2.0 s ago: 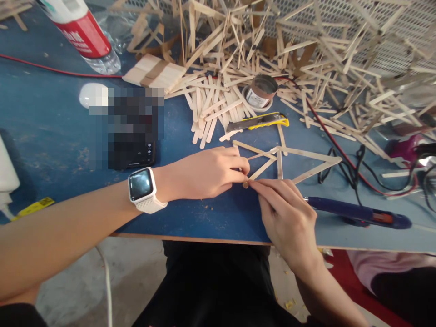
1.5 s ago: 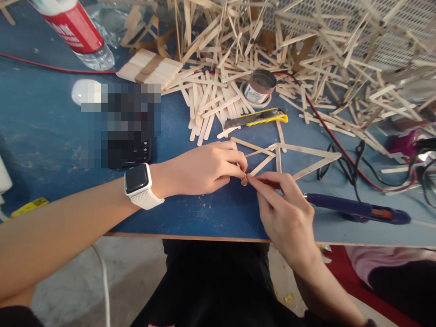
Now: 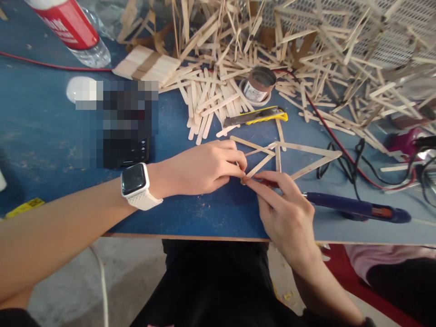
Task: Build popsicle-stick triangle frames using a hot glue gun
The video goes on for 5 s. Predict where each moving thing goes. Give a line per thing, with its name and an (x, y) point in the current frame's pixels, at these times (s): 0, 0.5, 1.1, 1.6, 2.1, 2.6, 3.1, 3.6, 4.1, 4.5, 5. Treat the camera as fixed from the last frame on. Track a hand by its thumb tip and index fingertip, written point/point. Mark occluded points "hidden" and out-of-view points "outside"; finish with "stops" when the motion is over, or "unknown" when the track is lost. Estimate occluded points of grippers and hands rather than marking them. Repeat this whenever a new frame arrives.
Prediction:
right hand: (260, 186)/(243, 181) (260, 187)/(242, 182) (259, 186)/(243, 179) (259, 186)/(244, 180) (260, 186)/(244, 178) (260, 185)/(248, 177) (257, 187)/(244, 180) (259, 184)/(252, 176) stops

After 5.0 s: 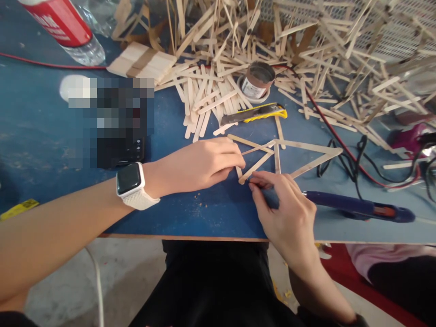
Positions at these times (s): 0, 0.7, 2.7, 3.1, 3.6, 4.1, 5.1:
blue hot glue gun: (358, 207) (358, 207) (329, 204) (307, 199) (313, 200) (305, 205) (304, 203)
left hand: (234, 167)/(242, 173) (239, 178)/(244, 182) (233, 181)/(244, 182) (228, 180)/(243, 186) (223, 174)/(239, 185) stops
right hand: (258, 184)/(250, 176) (258, 183)/(252, 175) (320, 209)/(300, 201) (291, 199)/(284, 198) (294, 197)/(287, 200) (284, 203)/(285, 206) (281, 202)/(294, 221)

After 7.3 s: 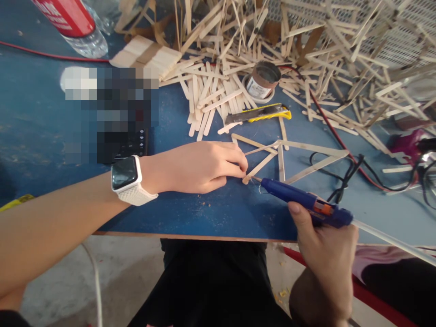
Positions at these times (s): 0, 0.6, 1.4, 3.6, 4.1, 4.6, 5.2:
blue hot glue gun: (310, 203) (311, 202) (315, 203) hidden hidden hidden (301, 208)

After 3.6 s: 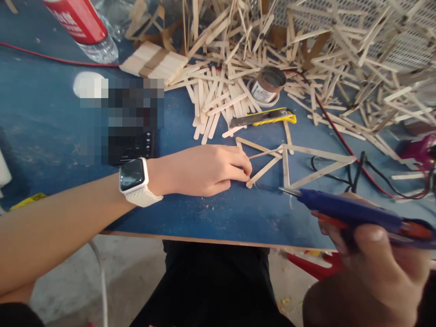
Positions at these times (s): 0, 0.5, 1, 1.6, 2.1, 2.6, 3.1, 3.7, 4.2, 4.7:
blue hot glue gun: hidden hidden hidden (314, 213) (322, 211) (348, 224) (373, 237) (338, 216) (390, 215) outside
popsicle-stick triangle frame: (285, 163) (287, 165) (293, 163) (292, 163) (291, 163) (291, 163) (295, 164) (293, 163) (294, 164) (300, 165)
left hand: (233, 176)/(245, 187) (232, 176)/(245, 189) (234, 173)/(249, 186) (238, 174)/(250, 186) (237, 174)/(248, 187) (235, 173)/(246, 187) (243, 175)/(250, 183) (243, 175)/(250, 184) (242, 175)/(250, 183) (255, 179)/(259, 183)

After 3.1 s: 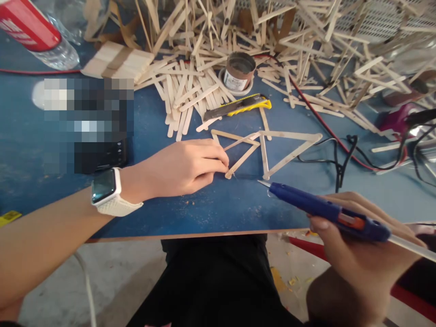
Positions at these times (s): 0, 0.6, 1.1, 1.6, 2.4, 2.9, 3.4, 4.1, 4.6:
blue hot glue gun: (330, 213) (300, 196) (351, 188) (401, 181) (363, 167) (367, 171) (372, 177) stops
popsicle-stick triangle frame: (264, 151) (262, 150) (263, 151) (269, 151) (267, 148) (264, 156) (250, 171) (227, 166) (242, 207)
left hand: (217, 168)/(227, 176) (217, 169)/(227, 176) (217, 169)/(227, 176) (228, 171)/(234, 174) (272, 174)/(268, 182) (268, 180)/(262, 191) (257, 62)/(238, 98) outside/(124, 17) (116, 51)/(155, 72)
right hand: (305, 209)/(311, 206) (283, 196)/(292, 195) unknown

